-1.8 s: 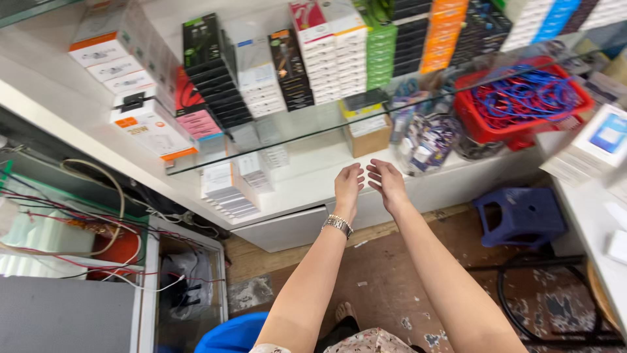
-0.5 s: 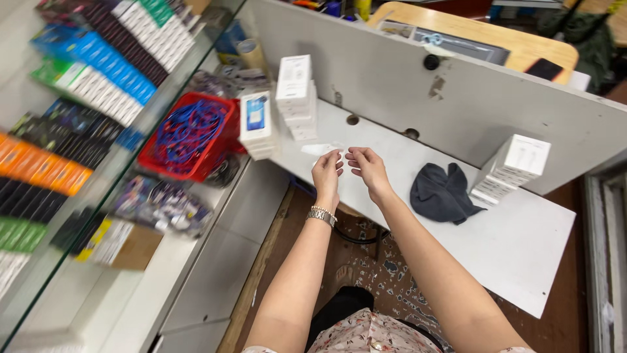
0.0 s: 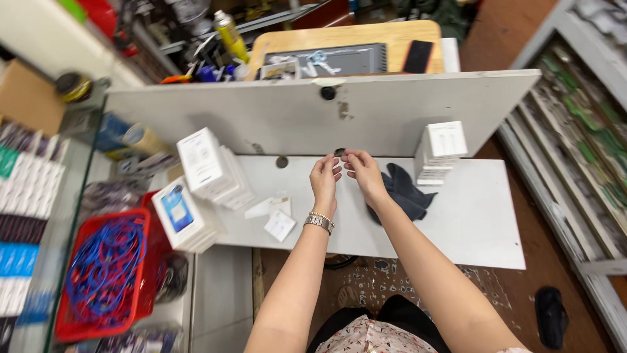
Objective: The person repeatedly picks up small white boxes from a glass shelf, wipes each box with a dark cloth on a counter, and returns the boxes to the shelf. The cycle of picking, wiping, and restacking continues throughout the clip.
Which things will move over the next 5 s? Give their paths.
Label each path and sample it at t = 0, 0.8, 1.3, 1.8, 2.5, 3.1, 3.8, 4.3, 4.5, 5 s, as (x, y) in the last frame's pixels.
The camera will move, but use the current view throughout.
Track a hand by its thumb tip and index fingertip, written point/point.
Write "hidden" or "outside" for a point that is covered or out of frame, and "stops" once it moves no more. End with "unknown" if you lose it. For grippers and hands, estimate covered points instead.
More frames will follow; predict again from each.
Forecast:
dark grey cloth: (404, 194) (404, 194) (392, 190) (366, 132) (379, 126) (360, 137) (446, 144) (478, 142) (469, 136) (438, 116)
small white box: (446, 139) (436, 130) (369, 145) (369, 141) (368, 136) (373, 160) (377, 179) stops
small white box: hidden (439, 141) (439, 141) (439, 141) (439, 141) (439, 141) (442, 137) (443, 134) (442, 129) (416, 129)
left hand: (330, 159)/(335, 155) (414, 132)/(410, 129) (345, 142)/(352, 139) (349, 139)/(360, 136) (371, 147)/(369, 127) (343, 137)/(357, 135) (370, 162)/(364, 169) (435, 134)/(425, 131) (438, 131)/(429, 125) (414, 122)/(420, 122)
right hand: (352, 156)/(347, 153) (441, 143)/(445, 133) (396, 205)/(391, 187) (367, 143)/(372, 123) (382, 119)/(384, 113) (359, 146)/(370, 126) (471, 134)/(453, 137) (483, 131)/(483, 131) (471, 126)/(474, 125) (434, 119)/(447, 106)

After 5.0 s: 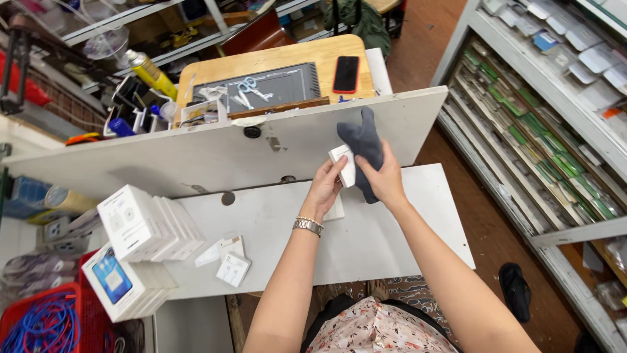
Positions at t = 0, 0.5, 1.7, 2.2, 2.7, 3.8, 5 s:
dark grey cloth: (363, 147) (309, 164) (348, 248) (348, 248) (336, 245) (303, 193) (370, 235)
small white box: (343, 165) (298, 190) (332, 204) (332, 202) (332, 202) (332, 202) hidden
small white box: hidden (374, 168) (374, 168) (373, 165) (301, 175) (281, 193) (324, 201)
left hand: (342, 156)/(349, 153) (310, 191)/(305, 177) (328, 205)/(319, 199) (365, 163)/(361, 159) (291, 178)/(285, 175) (279, 199)/(281, 192) (317, 197)/(310, 195)
right hand: (357, 155)/(369, 138) (309, 166)/(317, 147) (343, 209)/(346, 198) (385, 166)/(388, 158) (324, 225)/(322, 209) (298, 175)/(298, 156) (350, 235)/(353, 203)

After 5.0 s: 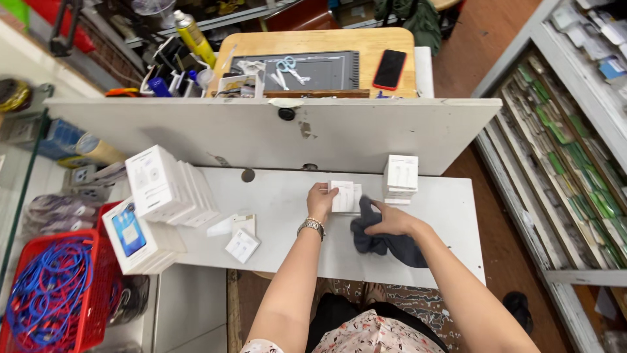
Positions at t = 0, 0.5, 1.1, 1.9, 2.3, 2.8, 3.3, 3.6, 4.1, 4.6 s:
dark grey cloth: (384, 237) (369, 235) (352, 233) (430, 208) (391, 210) (378, 184) (358, 167) (389, 178) (391, 164) (401, 168)
small white box: (342, 195) (350, 201) (315, 196) stops
small white box: (403, 172) (403, 172) (403, 172) (410, 171) (373, 170) (350, 181) (360, 178) (368, 176) (364, 170) (354, 170)
left hand: (337, 190)/(329, 187) (342, 196)/(335, 196) (307, 188)/(294, 181) (402, 170)/(395, 181) (365, 172)/(364, 183) (344, 183)/(332, 171) (343, 165)/(355, 161) (369, 176)/(370, 158) (368, 173)/(365, 155) (344, 162)/(349, 161)

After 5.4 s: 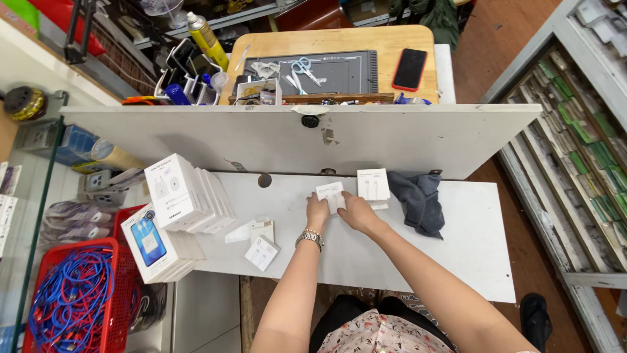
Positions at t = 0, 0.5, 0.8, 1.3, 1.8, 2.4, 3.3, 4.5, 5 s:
dark grey cloth: (418, 200) (414, 190) (431, 196) (415, 162) (407, 164) (430, 179) (427, 204) (433, 166) (469, 174)
small white box: (372, 184) (375, 182) (379, 182) (397, 188) (386, 180) (388, 173) (335, 192) stops
small white box: hidden hidden hidden hidden hidden hidden (379, 183) (405, 159) (423, 171)
left hand: (324, 199)/(313, 191) (376, 188)/(353, 170) (382, 186)/(374, 176) (400, 177)/(403, 171) (402, 189)/(402, 172) (377, 168)/(378, 163) (332, 188)/(308, 178) (403, 161)/(409, 151) (422, 181)/(421, 162)
right hand: (340, 209)/(344, 192) (408, 208)/(428, 182) (432, 195)/(442, 189) (421, 179)/(433, 164) (412, 166)/(417, 159) (430, 180)/(445, 172) (349, 196)/(352, 184) (422, 179)/(438, 149) (467, 162)/(471, 157)

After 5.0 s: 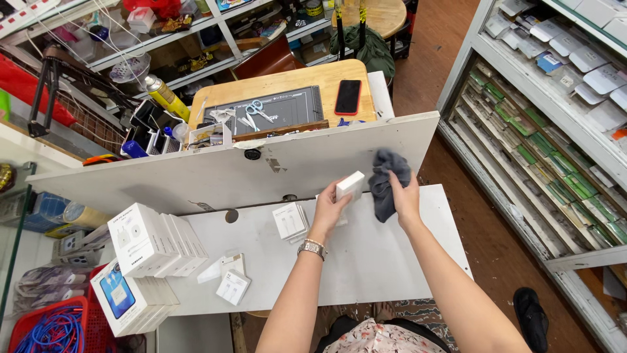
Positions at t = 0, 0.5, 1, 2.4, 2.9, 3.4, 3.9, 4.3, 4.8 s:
dark grey cloth: (388, 180) (379, 175) (367, 191) (378, 209) (370, 196) (351, 199) (358, 188) (352, 189) (357, 196)
small white box: (350, 185) (345, 187) (331, 191) (288, 218) stops
small white box: hidden hidden hidden (334, 198) (326, 201) (336, 196) (346, 193) (342, 197) (336, 191)
left hand: (351, 194)/(349, 177) (339, 190)/(339, 183) (319, 188)/(322, 188) (338, 192)/(317, 179) (341, 204)/(308, 188) (338, 188)/(342, 184) (352, 198)/(346, 180) (350, 200)/(347, 182) (330, 192)/(321, 187)
right hand: (384, 171)/(390, 166) (380, 171)/(386, 163) (366, 192)/(377, 179) (362, 207)/(370, 183) (372, 198)/(376, 185) (344, 199)/(348, 176) (358, 180)/(362, 170) (356, 178)/(359, 170) (355, 191)/(364, 177)

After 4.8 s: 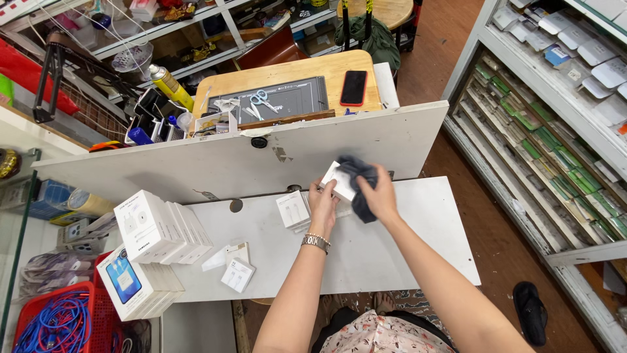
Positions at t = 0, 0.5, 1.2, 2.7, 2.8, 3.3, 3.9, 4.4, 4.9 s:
dark grey cloth: (361, 185) (382, 205) (382, 205) (370, 178) (358, 182) (372, 176) (373, 192) (365, 216) (365, 216)
small white box: (339, 181) (317, 185) (294, 205) (290, 207) (290, 207) (290, 207) (290, 207) (290, 207) hidden
small white box: hidden (331, 204) (331, 204) (343, 180) (340, 176) (343, 183) (334, 187) (320, 180) (284, 205)
left hand: (333, 181)/(324, 176) (311, 190)/(299, 176) (282, 220)/(281, 221) (354, 186)/(348, 179) (343, 173)/(348, 173) (347, 190)/(344, 178) (329, 181)/(333, 177) (315, 184)/(301, 171) (277, 209)/(274, 207)
right hand: (358, 180)/(368, 167) (330, 190)/(329, 176) (294, 196)/(289, 190) (368, 176)/(370, 169) (353, 183)/(363, 166) (370, 166)/(376, 159) (367, 190)/(383, 179) (333, 187)/(330, 175) (291, 191)/(291, 186)

